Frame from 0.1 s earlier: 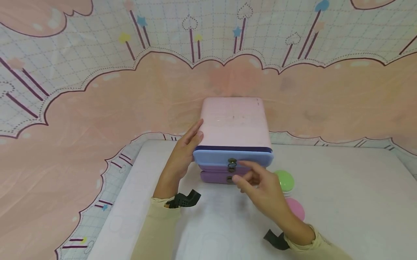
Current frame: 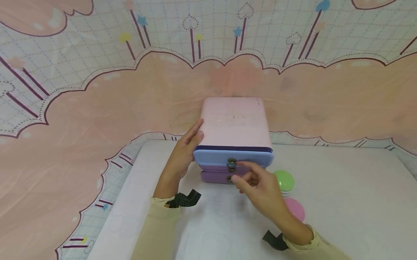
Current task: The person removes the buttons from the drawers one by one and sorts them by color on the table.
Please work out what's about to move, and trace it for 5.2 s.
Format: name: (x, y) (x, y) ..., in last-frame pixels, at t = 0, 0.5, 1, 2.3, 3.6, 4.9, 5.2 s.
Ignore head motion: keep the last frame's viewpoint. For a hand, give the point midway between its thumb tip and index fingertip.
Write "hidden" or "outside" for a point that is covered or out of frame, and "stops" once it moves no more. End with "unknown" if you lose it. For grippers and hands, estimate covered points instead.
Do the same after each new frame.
right hand: (230, 171) (224, 172) (224, 168) (223, 163) (228, 176) (225, 179) (225, 183)

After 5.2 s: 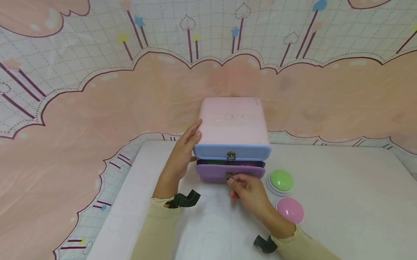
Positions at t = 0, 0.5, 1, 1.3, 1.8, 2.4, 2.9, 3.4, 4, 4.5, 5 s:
purple drawer: (230, 170) (230, 174) (230, 178) (231, 180) stops
right hand: (224, 183) (224, 191) (225, 200) (225, 204) (224, 207) (227, 207) (235, 211) (249, 202) (250, 177) (240, 179) (238, 179)

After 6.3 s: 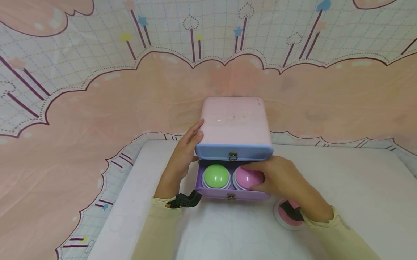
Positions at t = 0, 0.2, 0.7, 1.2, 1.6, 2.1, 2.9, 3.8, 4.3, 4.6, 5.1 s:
pink dome button: (248, 178) (249, 178) (249, 177) (252, 176) (255, 176) (268, 177) (302, 179) (322, 199) (323, 207) (323, 210) (322, 212)
right hand: (240, 180) (242, 180) (244, 178) (246, 176) (251, 176) (264, 176) (299, 180) (318, 197) (318, 205) (318, 208) (316, 212)

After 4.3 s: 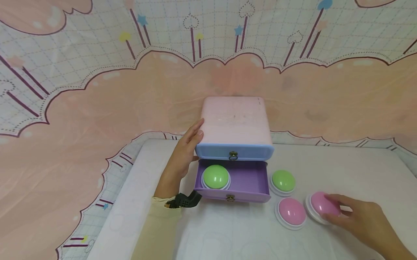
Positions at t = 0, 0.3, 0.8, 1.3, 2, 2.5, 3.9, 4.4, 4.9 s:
right hand: (318, 205) (318, 208) (316, 211) (316, 212) (306, 198) (273, 187) (205, 175) (206, 177) (210, 176)

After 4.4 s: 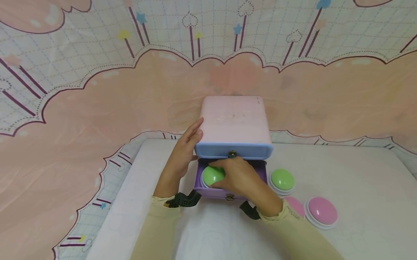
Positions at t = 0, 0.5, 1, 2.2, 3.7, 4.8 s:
green dome button: (214, 177) (218, 175) (226, 176) (243, 175) (284, 175) (312, 175)
right hand: (205, 176) (209, 176) (218, 175) (235, 171) (276, 171) (305, 172)

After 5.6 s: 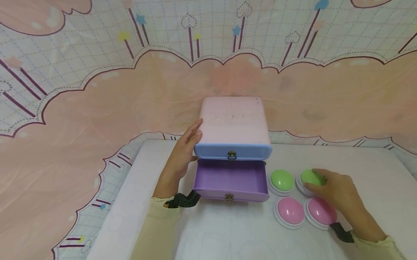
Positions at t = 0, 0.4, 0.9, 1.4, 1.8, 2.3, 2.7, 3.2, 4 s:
right hand: (305, 178) (303, 178) (303, 180) (303, 180) (298, 179) (278, 185) (264, 192) (260, 196) (258, 182)

